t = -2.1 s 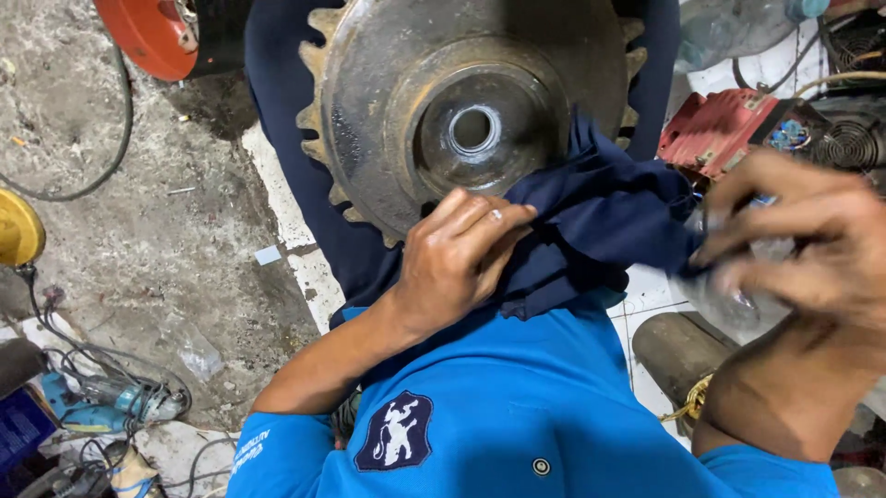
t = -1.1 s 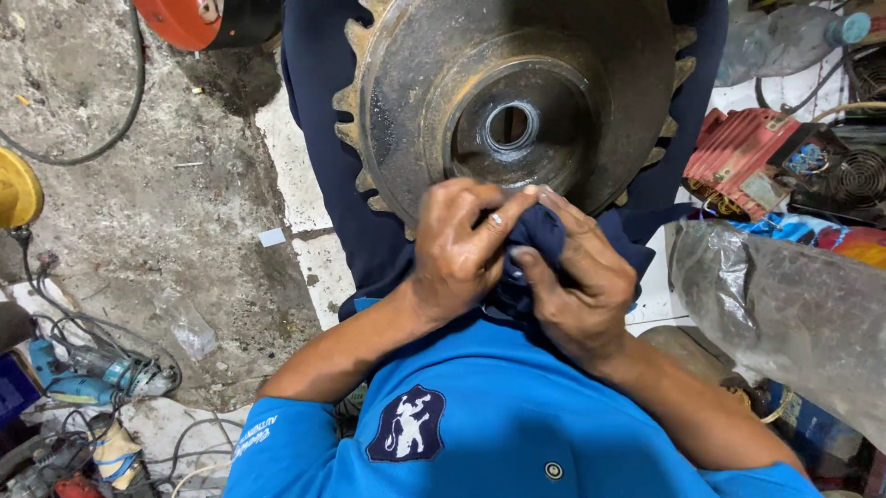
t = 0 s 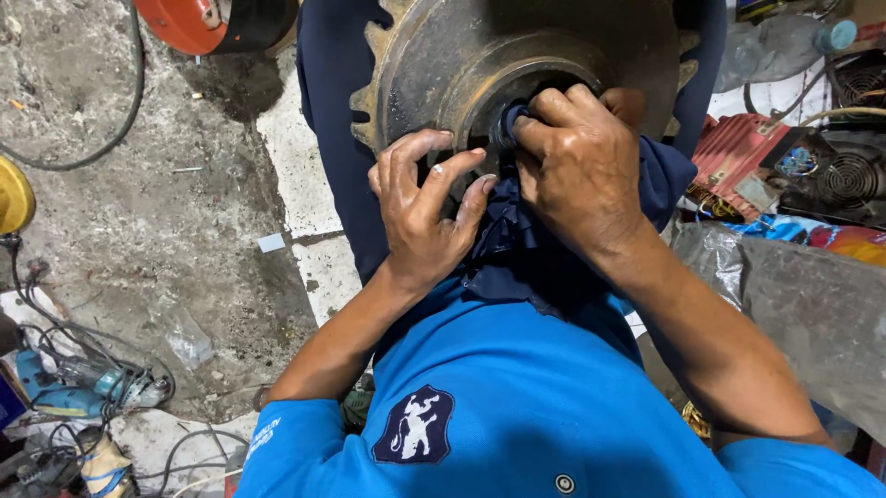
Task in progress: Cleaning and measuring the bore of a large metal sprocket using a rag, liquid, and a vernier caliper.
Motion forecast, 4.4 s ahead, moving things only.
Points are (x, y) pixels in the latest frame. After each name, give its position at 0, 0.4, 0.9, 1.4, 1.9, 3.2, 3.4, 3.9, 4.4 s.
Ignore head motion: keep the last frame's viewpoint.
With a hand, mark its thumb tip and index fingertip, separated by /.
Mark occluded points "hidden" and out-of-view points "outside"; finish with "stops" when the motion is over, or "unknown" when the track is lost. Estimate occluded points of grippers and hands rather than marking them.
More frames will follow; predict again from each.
dark navy rag: (554, 242) (546, 244) (548, 227) (559, 245) (558, 242) (548, 225) (586, 234) (675, 112) (673, 106)
left hand: (488, 172)/(481, 152) (489, 175)/(482, 155) (487, 176)/(482, 156) (488, 177)/(482, 156) (492, 184)/(485, 161) (497, 218)/(491, 186) (550, 244)/(550, 222) (555, 282)/(573, 263) (506, 241)/(522, 231)
right hand: (518, 153)/(528, 143) (525, 157)/(521, 146) (582, 155)/(574, 123) (537, 145)/(554, 145) (529, 141)/(553, 157) (580, 184)/(564, 174) (583, 263)/(566, 204) (611, 187)/(599, 158) (530, 149)/(540, 144)

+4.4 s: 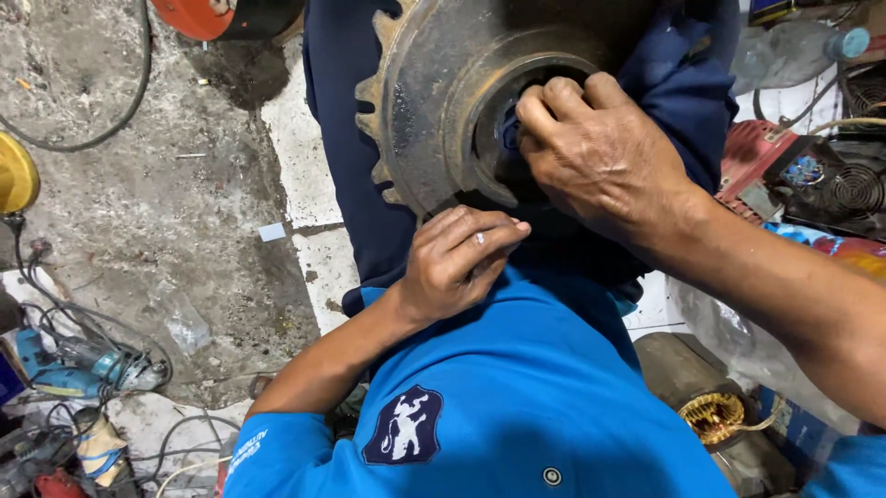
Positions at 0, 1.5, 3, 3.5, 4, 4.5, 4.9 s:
dark navy rag: (678, 111) (676, 103) (675, 137) (682, 115) (664, 96) (764, 212) (643, 260)
large metal sprocket: (526, 94) (535, 85) (543, 92) (546, 90) (549, 85) (531, 95) (535, 90)
left hand: (505, 240)/(521, 230) (492, 209)/(512, 193) (500, 204)/(502, 201) (496, 206)/(501, 203) (496, 207)/(500, 204) (505, 229)/(508, 213) (622, 316)/(628, 209)
right hand: (533, 149)/(543, 143) (528, 157)/(542, 156) (521, 176)/(545, 153) (537, 153)/(553, 156) (524, 163)/(546, 148) (783, 188)/(798, 162) (656, 256)/(636, 233)

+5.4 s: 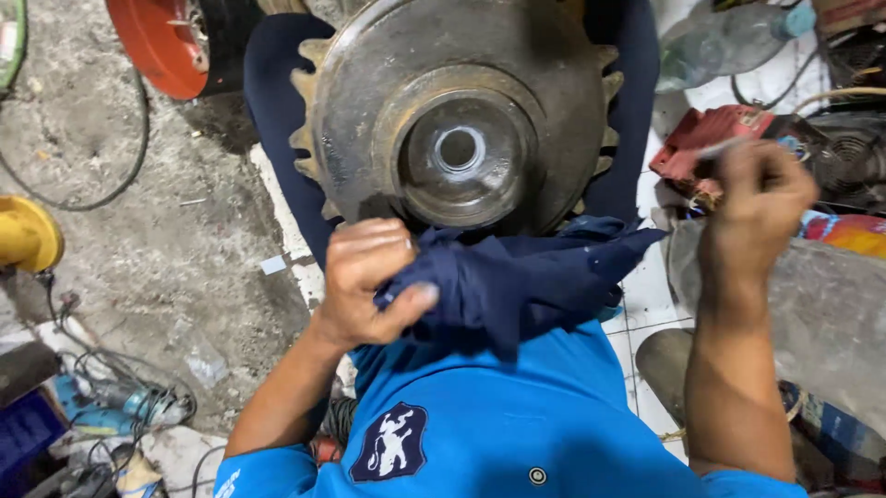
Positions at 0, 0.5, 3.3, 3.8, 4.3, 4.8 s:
dark navy rag: (498, 284) (487, 261) (383, 164) (407, 199) (484, 284) (450, 293)
metal utility knife: hidden hidden hidden hidden outside (556, 261)
left hand: (433, 299)/(398, 282) (405, 274)/(374, 256) (493, 136)/(494, 104) (491, 156)/(479, 146) (489, 206)/(476, 211) (437, 273)/(428, 245)
right hand: (740, 140)/(719, 180) (750, 112)/(755, 121) unknown

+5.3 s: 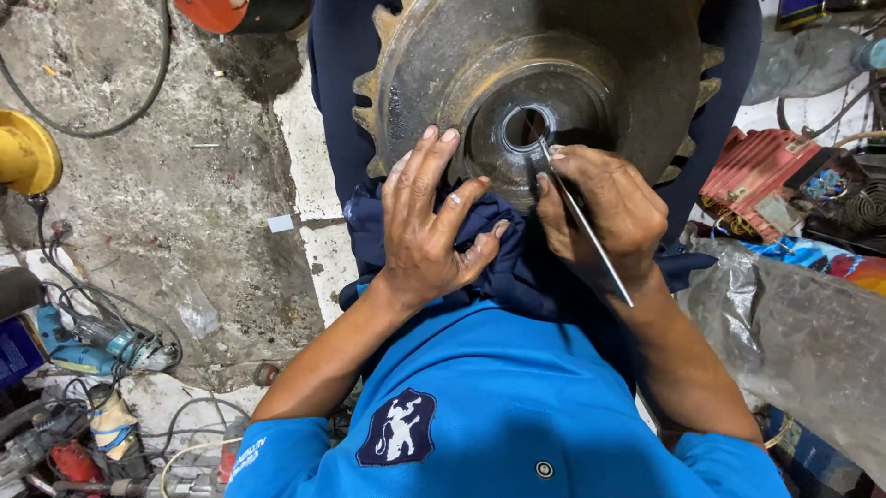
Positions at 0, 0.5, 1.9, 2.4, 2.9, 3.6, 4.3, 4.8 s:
metal utility knife: (581, 221) (569, 229) (569, 228) (588, 220) (586, 220) (593, 227) (617, 208) (590, 139)
right hand: (536, 176)/(553, 163) (525, 183)/(529, 170) (526, 185)/(532, 178) (543, 173)/(548, 164) (539, 173)/(547, 166) (536, 187)/(541, 180) (569, 191)/(549, 167) (567, 147)/(535, 137)

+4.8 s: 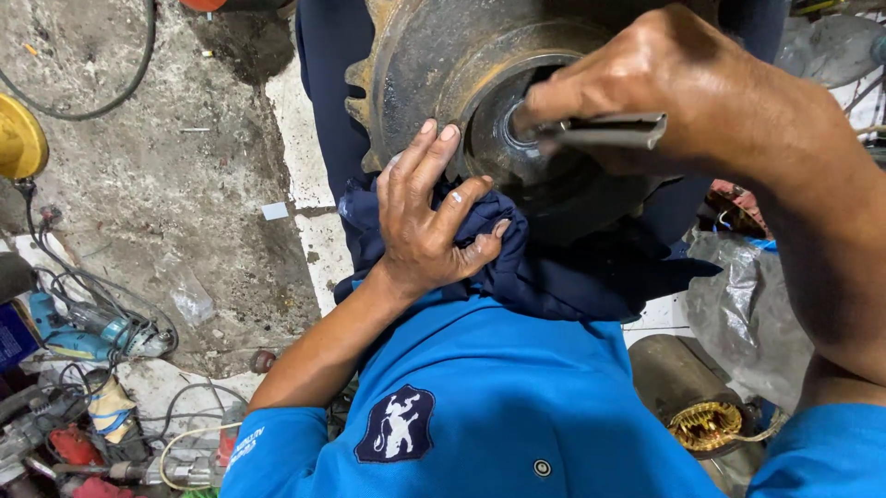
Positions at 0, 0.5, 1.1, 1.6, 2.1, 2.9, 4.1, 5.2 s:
dark navy rag: (526, 266) (525, 264) (525, 269) (531, 273) (531, 272) (506, 267) stops
metal utility knife: (598, 133) (577, 136) (580, 129) (584, 133) (561, 151) (701, 176) (557, 223) (690, 162)
left hand: (500, 223)/(488, 183) (498, 226)/(487, 183) (498, 226)/(488, 185) (497, 228)/(488, 185) (499, 226)/(487, 185) (520, 227)/(504, 188) (395, 145)/(376, 119) (391, 145)/(379, 118)
right hand: (573, 141)/(539, 131) (563, 146)/(545, 138) (578, 147)/(573, 150) (554, 155)/(563, 145) (607, 146)/(548, 148) (600, 206)/(613, 170) (537, 170)/(545, 168) (599, 161)/(568, 130)

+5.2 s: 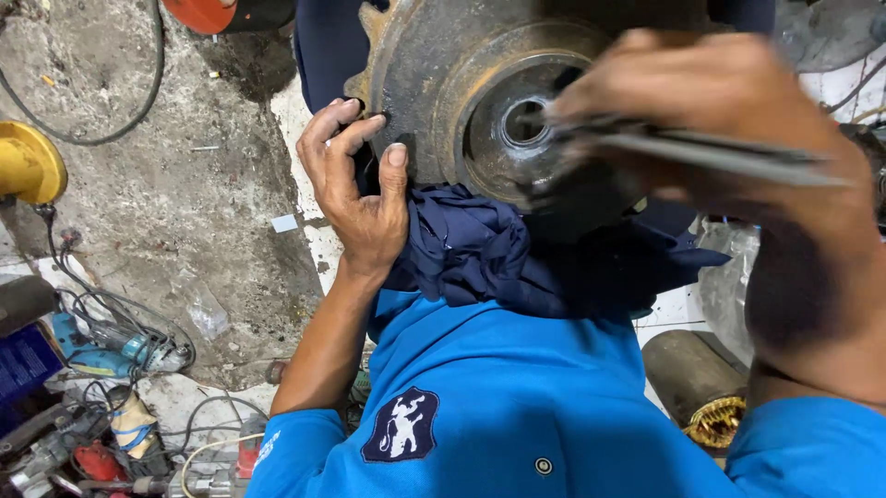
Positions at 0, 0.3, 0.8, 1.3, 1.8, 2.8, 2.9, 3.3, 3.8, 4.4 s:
metal utility knife: (685, 148) (726, 142) (684, 267) (666, 271) (695, 279) (575, 222) (567, 218) (566, 228) (545, 222) (607, 180)
left hand: (391, 148)/(379, 123) (425, 165)/(428, 153) (509, 223)/(510, 217) (503, 240)/(506, 232) (478, 252)/(482, 248) (504, 244)/(459, 245) (504, 243)/(461, 245) (501, 237)/(463, 242) (500, 236)/(464, 242) (482, 249)/(468, 244)
right hand: (595, 152)/(563, 124) (669, 154)/(688, 127) (597, 253)/(612, 232) (621, 277)/(616, 266) (664, 293)/(656, 276) (555, 180)/(546, 167) (546, 179)/(544, 169) (540, 181)/(542, 180) (533, 165)/(534, 178) (554, 159)/(571, 152)

